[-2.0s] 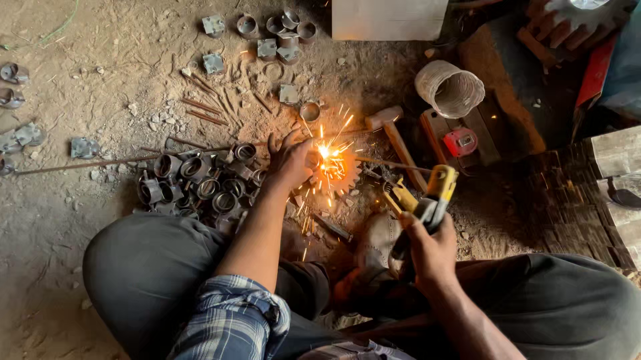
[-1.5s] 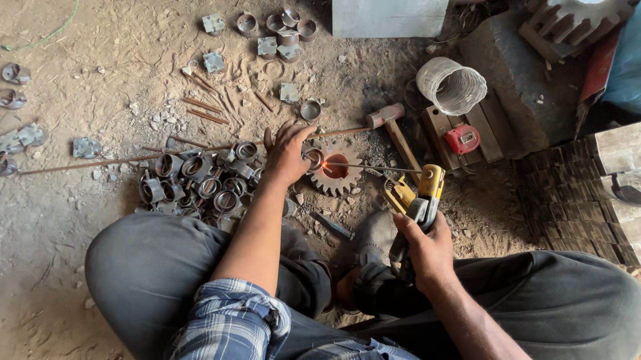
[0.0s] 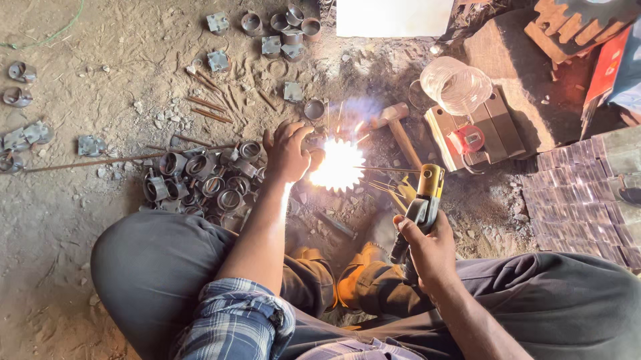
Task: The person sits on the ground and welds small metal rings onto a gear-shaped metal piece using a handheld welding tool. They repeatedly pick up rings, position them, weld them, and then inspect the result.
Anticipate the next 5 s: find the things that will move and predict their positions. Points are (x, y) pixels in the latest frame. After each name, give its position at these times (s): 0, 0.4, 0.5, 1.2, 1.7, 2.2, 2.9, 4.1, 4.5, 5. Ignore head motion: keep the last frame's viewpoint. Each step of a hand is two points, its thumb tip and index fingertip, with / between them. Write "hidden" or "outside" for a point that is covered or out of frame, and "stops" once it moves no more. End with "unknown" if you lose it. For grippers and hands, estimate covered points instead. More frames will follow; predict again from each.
yellow and black welding electrode holder: (424, 206) (432, 204) (443, 200) (449, 206) (404, 160) stops
small steel ring fitting: (317, 159) (315, 160) (315, 160) (309, 156) (309, 156) (309, 156) (309, 156) (329, 151) (335, 152) (307, 154)
left hand: (304, 153)/(310, 131) (305, 150)/(308, 131) (303, 153)/(306, 132) (310, 135)/(310, 115) (248, 106)/(242, 72) (250, 114)/(245, 87) (255, 123)/(249, 98) (253, 127)/(246, 104) (236, 118)/(227, 94) (128, 89)/(112, 77)
right hand: (402, 221)/(411, 212) (405, 217)/(418, 208) (412, 212)/(425, 207) (433, 204)/(433, 205) (406, 145)/(404, 152) (414, 154)/(422, 167) (314, 162)/(310, 159) (322, 152)/(327, 147) (335, 145)/(340, 142) (296, 157)/(301, 155)

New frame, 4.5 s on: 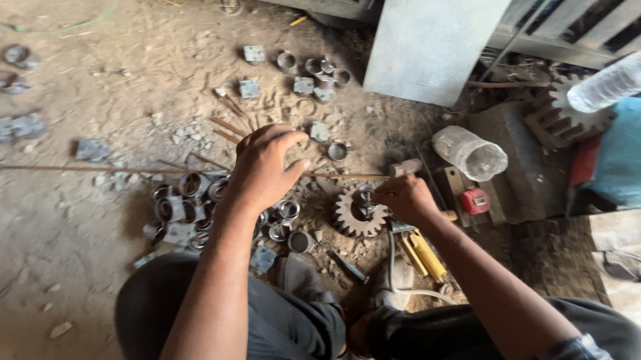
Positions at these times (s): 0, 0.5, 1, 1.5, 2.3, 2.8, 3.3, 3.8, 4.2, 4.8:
small steel ring fitting: (366, 202) (337, 199) hidden hidden hidden hidden hidden hidden hidden hidden
left hand: (306, 163)/(302, 139) (209, 118)/(196, 102) (211, 124)/(201, 108) (244, 139)/(236, 119) (313, 183)/(341, 172) (335, 205)/(332, 173) (333, 213)/(332, 179) (331, 214)/(330, 182) (336, 197)/(339, 176) (323, 156)/(339, 137)
right hand: (375, 198)/(378, 195) (334, 203)/(336, 201) (309, 215)/(300, 209) (437, 242)/(426, 214) (434, 270)/(419, 235) (434, 269)/(415, 234) (429, 266)/(411, 235) stops

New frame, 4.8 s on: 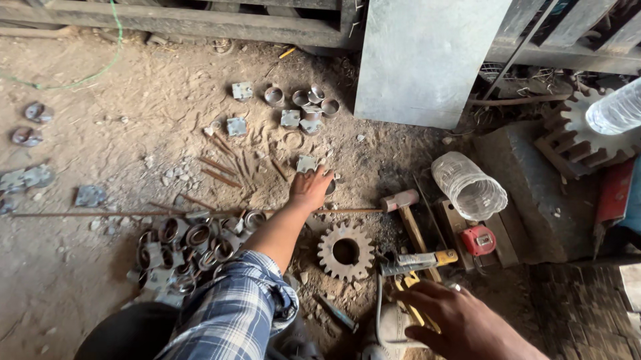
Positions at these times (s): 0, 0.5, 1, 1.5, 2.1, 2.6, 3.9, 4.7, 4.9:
metal ring with square base plate: (327, 185) (331, 172) (340, 180) (334, 240) (328, 248) (346, 263) (390, 261) (393, 258) (393, 255)
left hand: (313, 191)/(330, 170) (326, 187)/(331, 157) (347, 192)/(340, 187) (337, 255)/(338, 231) (277, 198)/(257, 165) (275, 195)/(255, 165) (216, 161)/(217, 161) (224, 172)/(208, 168) (226, 173)/(208, 168)
right hand: (406, 331)/(390, 291) (411, 324)/(397, 289) (393, 309)/(384, 270) (338, 282)/(348, 216) (327, 258)/(329, 232) (337, 267)/(341, 247) (387, 278)/(405, 237) (391, 273)/(410, 236) (391, 267)/(411, 234)

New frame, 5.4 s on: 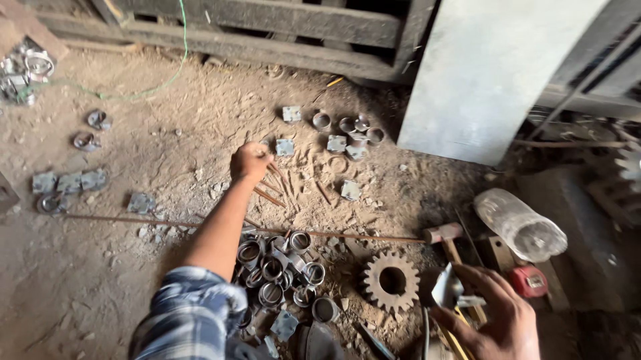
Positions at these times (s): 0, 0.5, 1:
metal ring with square base plate: (441, 287) (477, 267) (458, 273)
short rusty metal rod: (248, 143) (374, 240) (422, 291)
left hand: (273, 156)/(268, 150) (364, 220)/(364, 208) (420, 276)/(416, 250)
right hand: (434, 310)/(457, 263) (504, 279)/(467, 250) (488, 278)/(453, 259)

